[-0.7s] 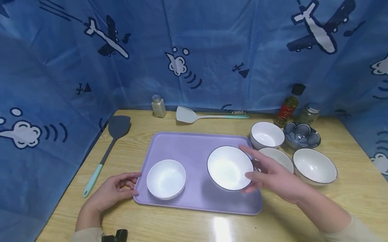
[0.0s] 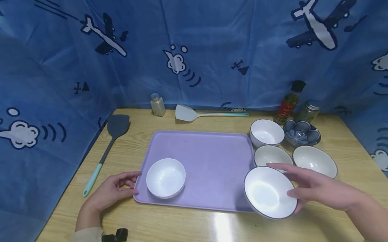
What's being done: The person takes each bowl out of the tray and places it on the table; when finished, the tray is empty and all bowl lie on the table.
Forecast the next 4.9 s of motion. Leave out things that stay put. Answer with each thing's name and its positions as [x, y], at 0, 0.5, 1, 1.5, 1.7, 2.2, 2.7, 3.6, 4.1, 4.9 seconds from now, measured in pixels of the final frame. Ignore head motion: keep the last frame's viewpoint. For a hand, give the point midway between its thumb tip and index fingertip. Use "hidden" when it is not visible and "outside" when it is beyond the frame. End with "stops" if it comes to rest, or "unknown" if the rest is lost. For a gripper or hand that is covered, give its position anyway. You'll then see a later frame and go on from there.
white bowl with dark rim: [270, 193] [285, 203] [289, 203] [289, 206] stops
right hand: [275, 175] [286, 182] [288, 184] [290, 186] [290, 187] [298, 183] [285, 171] [214, 171] [187, 168] [177, 165]

